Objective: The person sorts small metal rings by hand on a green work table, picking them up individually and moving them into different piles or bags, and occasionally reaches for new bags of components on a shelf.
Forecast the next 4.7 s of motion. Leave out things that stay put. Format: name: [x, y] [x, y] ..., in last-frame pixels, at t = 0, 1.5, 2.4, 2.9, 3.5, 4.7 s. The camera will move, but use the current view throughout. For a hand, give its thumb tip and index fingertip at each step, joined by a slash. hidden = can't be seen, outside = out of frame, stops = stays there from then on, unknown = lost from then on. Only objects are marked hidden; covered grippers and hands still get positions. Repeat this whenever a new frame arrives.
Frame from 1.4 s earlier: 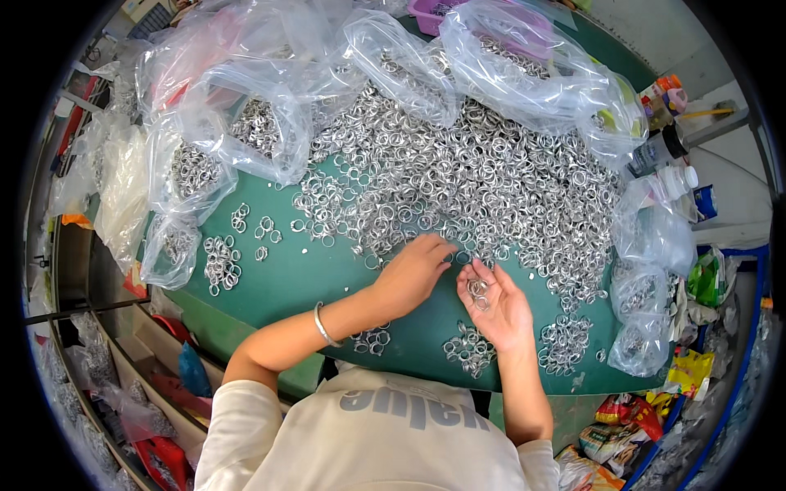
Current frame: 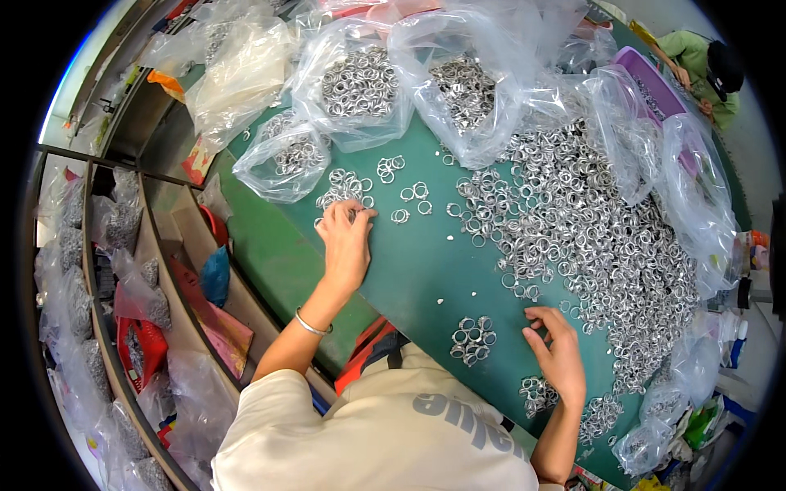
left hand: [367, 228]/[374, 214] [471, 226]/[485, 203] [465, 218]/[466, 208] [461, 238]/[470, 220] [494, 262]/[507, 246] [88, 406]/[87, 400]
right hand: [527, 330]/[528, 310] [507, 231]/[515, 201] [499, 226]/[500, 207] [506, 229]/[507, 217] [513, 261]/[498, 259] [419, 377]/[413, 364]

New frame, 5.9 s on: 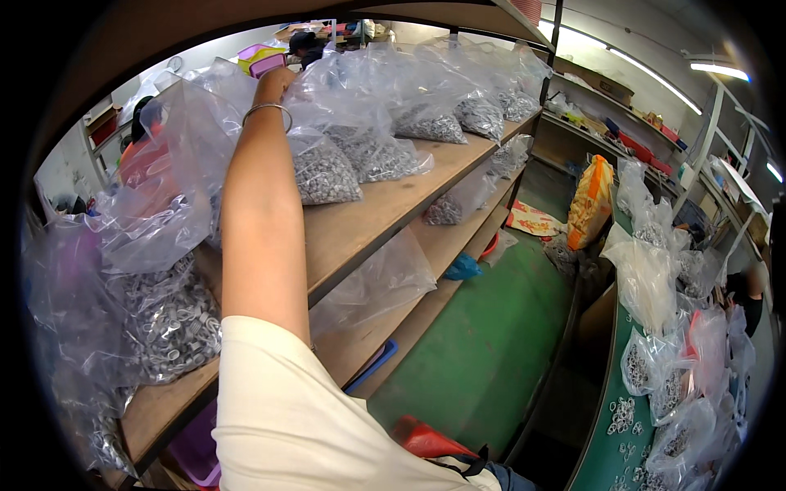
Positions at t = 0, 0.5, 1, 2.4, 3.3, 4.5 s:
left hand: [296, 83]/[294, 88] [273, 54]/[266, 61] [664, 166]/[665, 166] [615, 480]/[619, 481] [606, 487]/[612, 481] [628, 469]/[632, 469]

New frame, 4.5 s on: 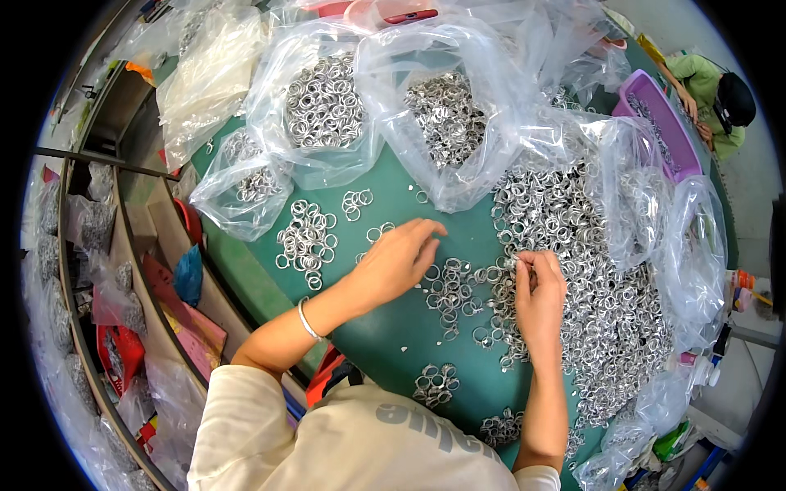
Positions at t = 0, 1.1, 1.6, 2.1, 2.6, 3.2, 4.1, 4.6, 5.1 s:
large clear plastic bag of rings: [441, 115] [441, 115] [446, 106] [447, 111] [447, 111] [446, 92] [447, 101] stops
handful of silver rings: hidden hidden hidden hidden [435, 163] [420, 205] [426, 227] [430, 239] [443, 273]
left hand: [435, 242]/[443, 229] [422, 204]/[422, 183] [419, 188]/[423, 161] [433, 215]/[438, 207] [428, 163]/[438, 161] [442, 179]/[452, 184] [445, 206]/[446, 192] [445, 230]/[459, 224] [474, 287]/[477, 271]
right hand: [523, 264]/[523, 255] [528, 252]/[519, 247] [470, 199]/[466, 184] [491, 233]/[484, 211] [476, 238]/[464, 218] [478, 194]/[466, 157] [509, 233]/[504, 220] [492, 245]/[496, 239] [497, 279]/[492, 276]

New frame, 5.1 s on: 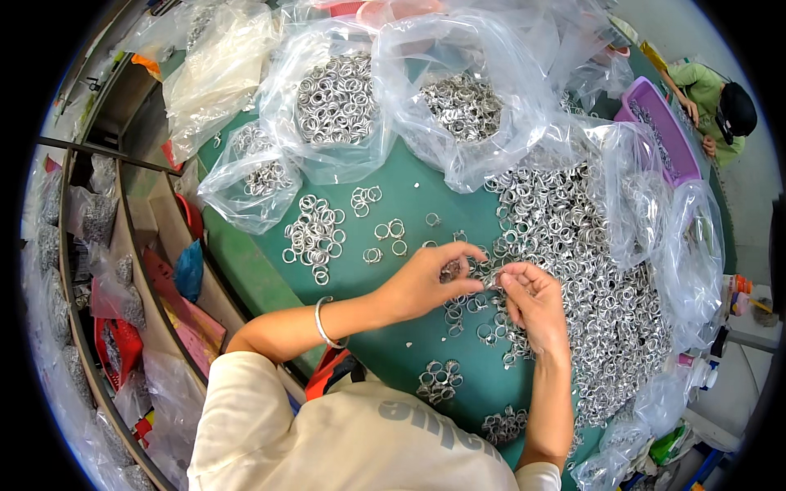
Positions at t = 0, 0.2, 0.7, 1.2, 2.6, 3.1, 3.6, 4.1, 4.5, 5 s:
handful of silver rings: [450, 270] [454, 286] [438, 288] [440, 289] [450, 297] [428, 297] hidden hidden hidden [438, 360]
silver metal ring: [495, 280] [488, 286] [490, 289] [490, 293] [588, 303] hidden hidden hidden hidden hidden
left hand: [480, 284]/[482, 268] [477, 296]/[482, 279] [471, 299]/[476, 286] [476, 295]/[479, 298] [468, 257]/[500, 273] [447, 260]/[464, 277] [433, 284]/[445, 276] [444, 276]/[448, 262] [448, 310]/[460, 303] [456, 324]/[471, 341]
right hand: [501, 277]/[496, 274] [498, 284]/[495, 280] [498, 299]/[500, 285] [507, 306]/[501, 287] [601, 310]/[596, 305] [640, 281]/[622, 288] [510, 283]/[521, 274] [515, 317]/[522, 317] [517, 331]/[520, 322] [437, 364]/[441, 344]

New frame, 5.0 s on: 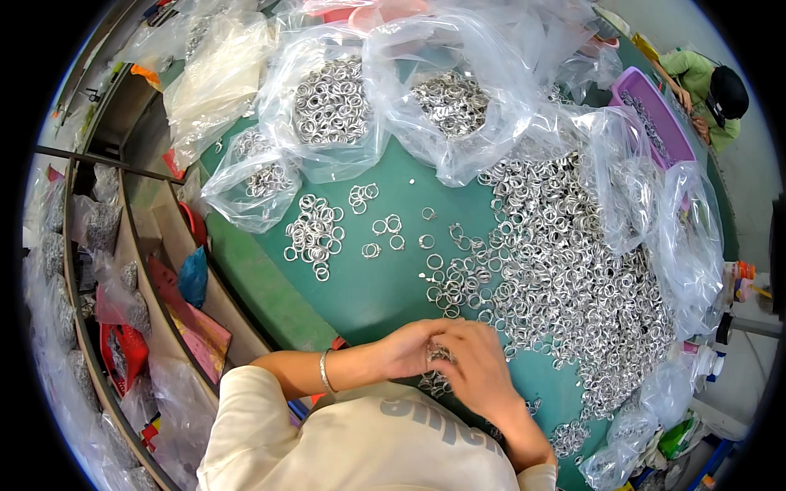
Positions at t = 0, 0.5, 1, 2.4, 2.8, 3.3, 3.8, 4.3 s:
handful of silver rings: [438, 354] [409, 316] hidden hidden hidden hidden hidden hidden
left hand: [455, 317]/[471, 333] [418, 287]/[435, 289] [460, 93]/[435, 72] [465, 269]/[477, 260] [479, 279]/[480, 268] [476, 299]/[477, 292] [487, 386]/[494, 382] [484, 393]/[519, 388]
right hand: [437, 356]/[440, 336] [466, 324]/[470, 308] [484, 330]/[489, 311] [507, 283]/[511, 279] [532, 301]/[537, 288] [506, 342]/[506, 331] [532, 405]/[541, 394] [533, 407]/[538, 394]

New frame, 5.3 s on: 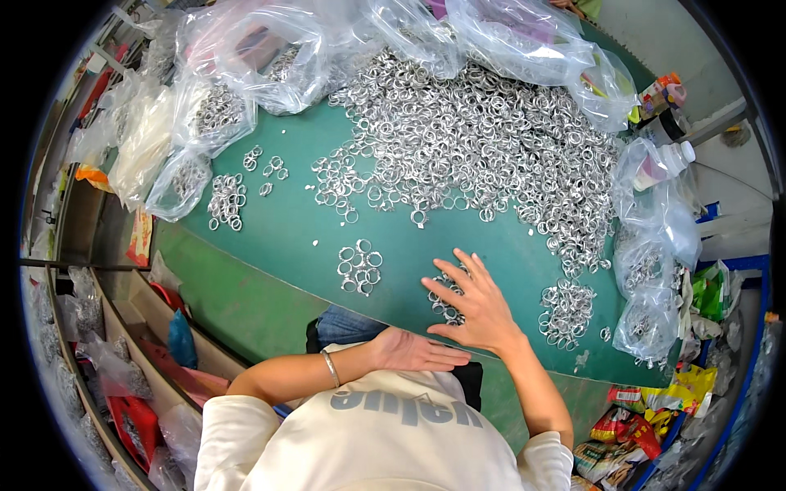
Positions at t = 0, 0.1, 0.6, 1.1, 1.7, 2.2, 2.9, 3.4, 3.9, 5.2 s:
small bunch of silver rings: [448, 298] [445, 300] [424, 332] [405, 341] [434, 345] [567, 278] [640, 267] hidden hidden hidden
left hand: [426, 307]/[463, 343] [426, 301]/[467, 343] [416, 307]/[441, 320] [421, 321]/[440, 341] [436, 321]/[448, 325] [571, 251]/[584, 259] [637, 248]/[644, 256] [636, 262]/[645, 237] [656, 237]/[668, 226] outside
right hand: [433, 328]/[426, 282] [433, 326]/[424, 291] [420, 353]/[411, 334] [408, 373]/[394, 360] [416, 347]/[420, 337] [621, 291]/[626, 274] [669, 272]/[669, 276] [675, 278]/[674, 279] [679, 284]/[690, 280] [420, 220]/[422, 202]

